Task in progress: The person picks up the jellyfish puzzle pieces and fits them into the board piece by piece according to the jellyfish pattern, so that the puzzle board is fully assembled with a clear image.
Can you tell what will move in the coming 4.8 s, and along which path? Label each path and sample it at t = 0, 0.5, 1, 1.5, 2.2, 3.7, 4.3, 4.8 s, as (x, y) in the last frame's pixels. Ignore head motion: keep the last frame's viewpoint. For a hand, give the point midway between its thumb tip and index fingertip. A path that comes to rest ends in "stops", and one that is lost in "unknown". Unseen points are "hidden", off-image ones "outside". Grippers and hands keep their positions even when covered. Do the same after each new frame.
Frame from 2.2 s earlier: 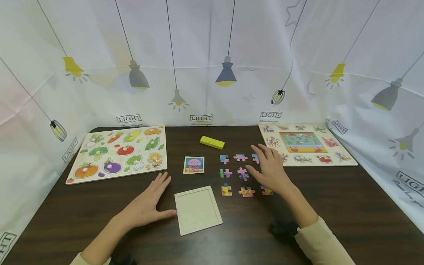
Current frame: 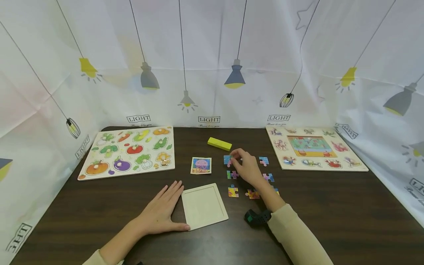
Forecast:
light blue and pink corner puzzle piece: (227, 160) (215, 172) (202, 188) (196, 195) (189, 198) stops
right hand: (238, 156) (225, 167) (212, 182) (205, 189) (201, 191) (198, 198) (211, 183) (239, 161)

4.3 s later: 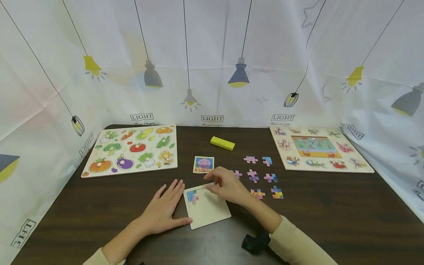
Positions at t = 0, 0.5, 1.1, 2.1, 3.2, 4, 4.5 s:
pink edge puzzle piece with jellyfish eyes: (250, 159) (250, 159) (250, 159) (251, 161) (225, 166) (206, 186) (203, 192)
right hand: (214, 182) (242, 160) (260, 159) (260, 161) (235, 164) (215, 184) (215, 186)

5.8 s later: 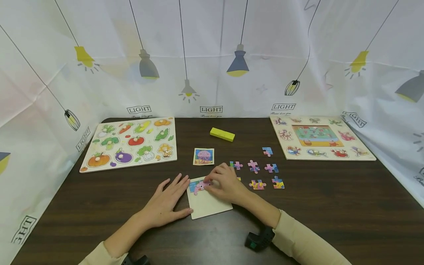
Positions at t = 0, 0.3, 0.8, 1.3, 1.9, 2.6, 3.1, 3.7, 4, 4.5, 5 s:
blue corner puzzle piece with pink tab: (268, 151) (268, 151) (268, 151) (268, 151) (268, 151) (267, 150) (268, 150) (258, 150) (251, 152) (234, 159) (220, 171)
right hand: (212, 184) (211, 184) (219, 174) (252, 149) (272, 149) (274, 149) (275, 147) (266, 147) (259, 149) (243, 156) (229, 166)

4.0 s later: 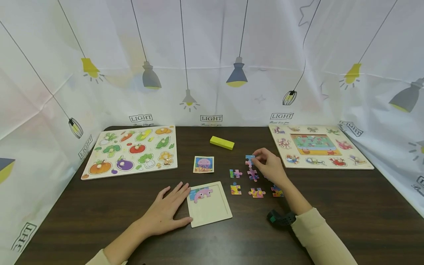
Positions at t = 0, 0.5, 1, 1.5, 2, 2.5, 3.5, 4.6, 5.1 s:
blue corner puzzle piece with pink tab: (250, 160) (234, 167) (220, 179) (214, 186) stops
right hand: (258, 157) (243, 164) (228, 174) (223, 182) (223, 184) (223, 186) (224, 183) (243, 171) (243, 172)

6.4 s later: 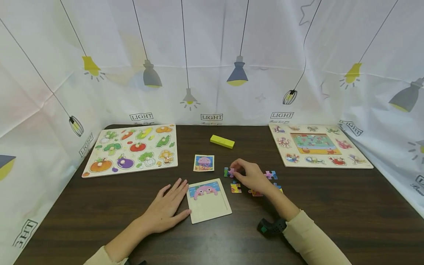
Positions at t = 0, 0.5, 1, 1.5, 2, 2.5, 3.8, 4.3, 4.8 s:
green and pink edge puzzle piece: (230, 172) (217, 181) (208, 187) (205, 188) (198, 198) stops
right hand: (238, 170) (226, 178) (219, 183) (214, 184) (206, 193) (206, 197) (211, 191) (231, 175) (255, 165)

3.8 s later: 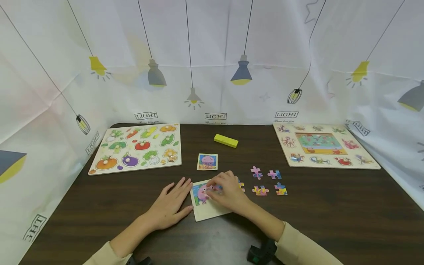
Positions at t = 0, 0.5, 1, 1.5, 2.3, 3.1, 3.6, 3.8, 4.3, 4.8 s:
pink and purple center puzzle piece: (256, 173) (256, 173) (256, 173) (256, 171) (255, 172) (247, 175) (232, 181) (226, 184) (214, 193) (210, 197)
right hand: (215, 189) (235, 174) (258, 165) (260, 169) (258, 169) (252, 167) (238, 173) (232, 176) (221, 184) (218, 189)

